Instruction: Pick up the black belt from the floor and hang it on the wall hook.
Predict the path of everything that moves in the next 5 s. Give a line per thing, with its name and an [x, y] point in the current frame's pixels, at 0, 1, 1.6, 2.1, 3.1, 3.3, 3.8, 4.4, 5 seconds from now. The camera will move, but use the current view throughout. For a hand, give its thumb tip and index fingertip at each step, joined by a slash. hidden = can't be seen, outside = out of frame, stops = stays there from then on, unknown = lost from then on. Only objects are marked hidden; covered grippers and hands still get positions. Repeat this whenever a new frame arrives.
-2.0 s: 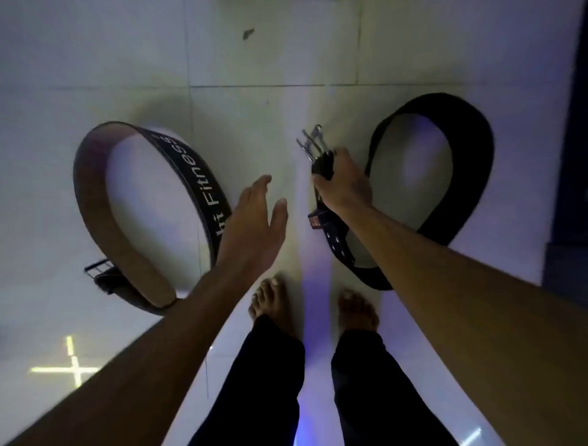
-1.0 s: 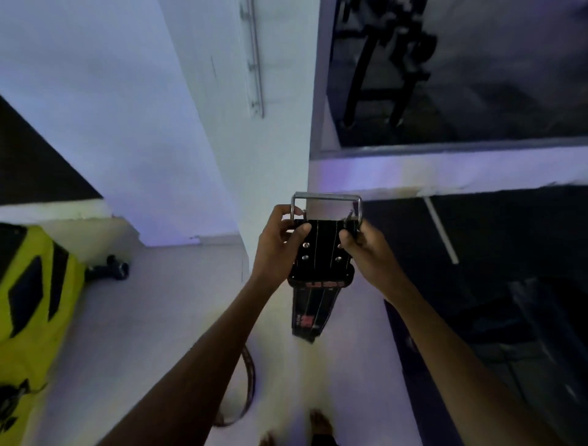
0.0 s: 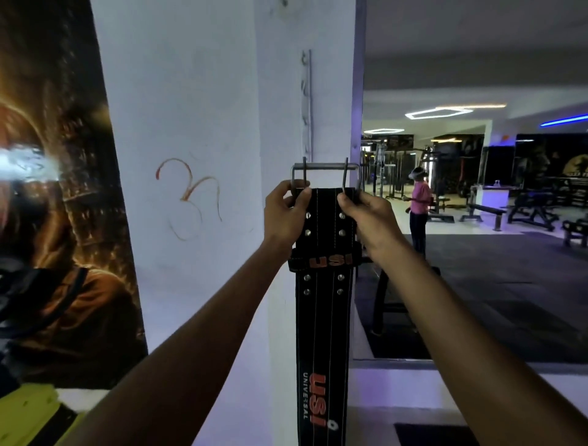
black USI weightlifting belt: [323, 340] [323, 303] [325, 309] [323, 310] [335, 340] [337, 336] [338, 332] [344, 348] [349, 342]
left hand: [307, 191]/[309, 190] [301, 145]/[304, 147] [306, 154]/[309, 156] [305, 165]/[309, 166] [309, 280]/[314, 277] [320, 312]/[317, 312] [328, 318]/[330, 311] [331, 331]/[325, 325] [337, 257]/[334, 238]
right hand: [338, 197]/[334, 195] [332, 253]/[334, 249] [338, 267]/[341, 260] [375, 214]/[369, 207] [334, 206]/[338, 201] [340, 202]/[344, 197] [352, 200]/[357, 193] [355, 207]/[358, 201] [375, 199]/[377, 192]

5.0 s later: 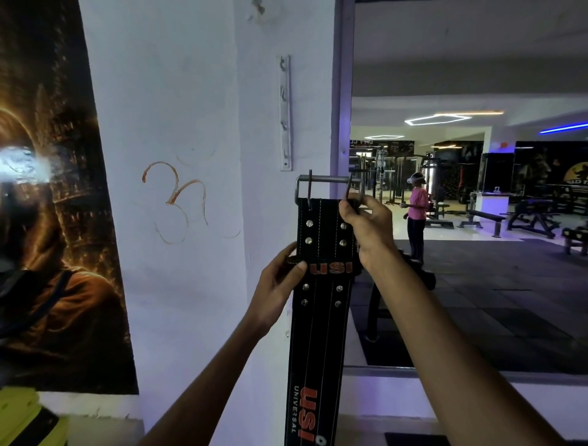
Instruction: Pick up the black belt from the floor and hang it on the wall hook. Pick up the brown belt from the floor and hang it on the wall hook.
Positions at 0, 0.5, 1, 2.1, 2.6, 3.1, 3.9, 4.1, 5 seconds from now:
black USI weightlifting belt: [317, 349] [308, 311] [282, 258] [282, 246] [280, 245] [281, 247] [271, 279] stops
left hand: [301, 262]/[301, 243] [285, 207]/[283, 187] [273, 175]/[275, 173] [272, 165]/[263, 156] [273, 169]/[271, 163] [273, 168]/[268, 162] [233, 436]/[231, 427] outside outside
right hand: [341, 203]/[345, 197] [313, 204]/[319, 192] [298, 169]/[296, 170] [293, 162]/[298, 163] [297, 165]/[301, 165] [294, 163]/[298, 163] [272, 443]/[273, 430] outside outside

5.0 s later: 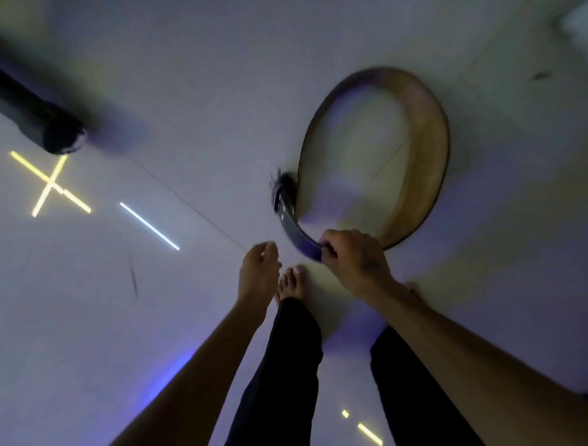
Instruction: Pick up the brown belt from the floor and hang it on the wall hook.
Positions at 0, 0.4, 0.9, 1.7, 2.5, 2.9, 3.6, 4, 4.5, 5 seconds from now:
brown and black Rishi Fitness belt: [424, 129] outside hidden hidden hidden hidden hidden hidden hidden hidden
left hand: [270, 246]/[281, 252] [298, 183]/[322, 213] unknown
right hand: [326, 249]/[323, 244] [455, 259]/[428, 250] unknown

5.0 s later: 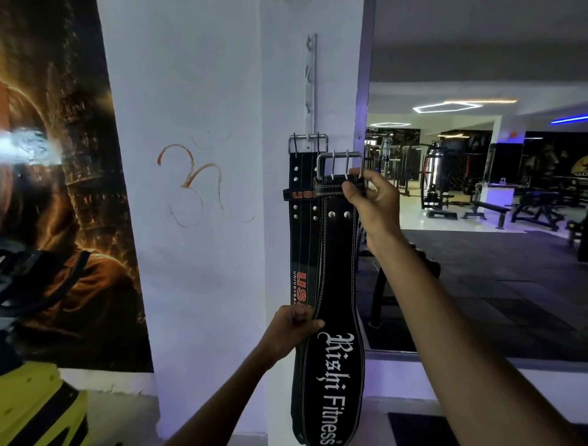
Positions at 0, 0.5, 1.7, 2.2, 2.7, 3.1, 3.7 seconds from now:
brown and black Rishi Fitness belt: [335, 345] [337, 322] [309, 207] [310, 196] [309, 201] stops
left hand: [322, 323]/[311, 334] [330, 180]/[317, 150] [304, 88]/[301, 82] [305, 76]/[297, 70] [305, 81]/[300, 77] [301, 84]/[304, 87] [300, 83]/[303, 88]
right hand: [342, 187]/[348, 174] [347, 169]/[366, 160] [314, 93]/[313, 85] [314, 81]/[315, 79] [318, 83]/[314, 83] [310, 78]/[319, 82] [313, 94]/[322, 86]

